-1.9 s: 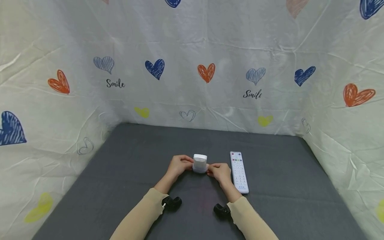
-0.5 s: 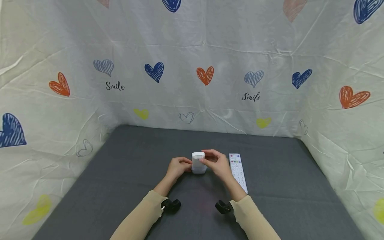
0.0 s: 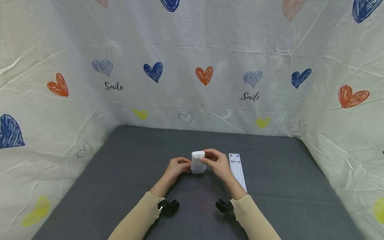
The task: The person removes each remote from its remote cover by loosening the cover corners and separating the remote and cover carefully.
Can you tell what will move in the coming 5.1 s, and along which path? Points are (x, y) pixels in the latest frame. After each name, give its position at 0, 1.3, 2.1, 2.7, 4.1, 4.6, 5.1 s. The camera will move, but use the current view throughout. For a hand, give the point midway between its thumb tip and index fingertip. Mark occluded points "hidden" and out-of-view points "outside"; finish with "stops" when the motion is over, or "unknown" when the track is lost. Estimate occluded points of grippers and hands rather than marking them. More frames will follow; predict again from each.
short translucent remote cover: (198, 169) (198, 171) (197, 171) (198, 172) (190, 166) (187, 162) (185, 158)
left hand: (181, 162) (181, 165) (180, 166) (180, 168) (174, 160) (172, 157) (170, 154)

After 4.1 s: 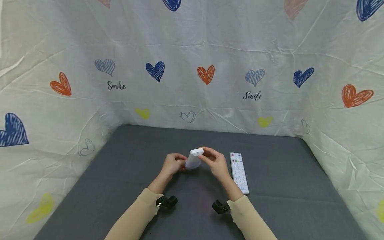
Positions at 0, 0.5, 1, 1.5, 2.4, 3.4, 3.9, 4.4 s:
small blue and white remote: (194, 157) (194, 157) (192, 158) (191, 162) (189, 167) stops
short translucent remote cover: (191, 165) (189, 161) (186, 157) (186, 154) (184, 156) stops
left hand: (176, 159) (174, 156) (171, 153) (171, 150) (171, 150) (169, 149) stops
right hand: (189, 151) (189, 153) (188, 156) (187, 160) (184, 167) stops

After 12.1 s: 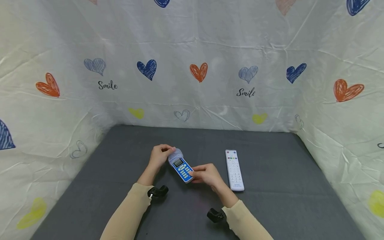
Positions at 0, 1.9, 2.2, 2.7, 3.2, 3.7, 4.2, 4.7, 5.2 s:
small blue and white remote: (183, 170) (191, 172) (191, 164) (193, 162) (192, 163) (191, 164) (190, 164) (186, 164) (186, 165)
short translucent remote cover: (175, 155) (150, 155) (155, 155) (161, 154) (168, 160) stops
left hand: (164, 148) (134, 143) (139, 142) (148, 142) (159, 147) (161, 147) (158, 148) (158, 149) (171, 141)
right hand: (178, 170) (187, 173) (186, 167) (186, 168) (184, 168) (184, 169) (181, 170) (178, 168) (193, 161)

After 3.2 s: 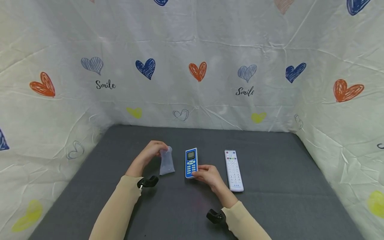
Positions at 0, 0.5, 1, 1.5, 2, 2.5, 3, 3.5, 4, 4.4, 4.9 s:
long white remote in clear cover: (233, 171) (233, 171) (233, 171) (233, 171) (233, 171) (233, 171) (233, 171) (234, 170) (234, 164) (235, 159) (236, 155)
left hand: (158, 147) (159, 148) (157, 149) (156, 149) (170, 142) (205, 153) (215, 166) (217, 167) (217, 162) (217, 158) (218, 155)
right hand: (183, 169) (183, 170) (180, 170) (177, 169) (192, 162) (225, 159) (226, 166) (226, 167) (226, 161) (227, 157) (228, 154)

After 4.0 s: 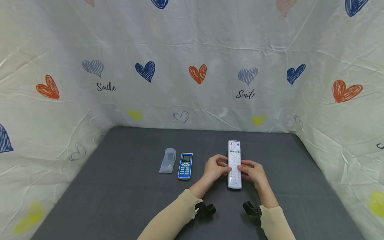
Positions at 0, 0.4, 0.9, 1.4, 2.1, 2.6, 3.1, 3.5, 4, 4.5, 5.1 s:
long white remote in clear cover: (234, 165) (235, 159) (236, 156) (239, 154) (234, 166) (232, 172) (231, 174) stops
left hand: (217, 162) (217, 159) (218, 156) (218, 156) (216, 159) (215, 163) (214, 165) (214, 167) (213, 167) (212, 160) (214, 154)

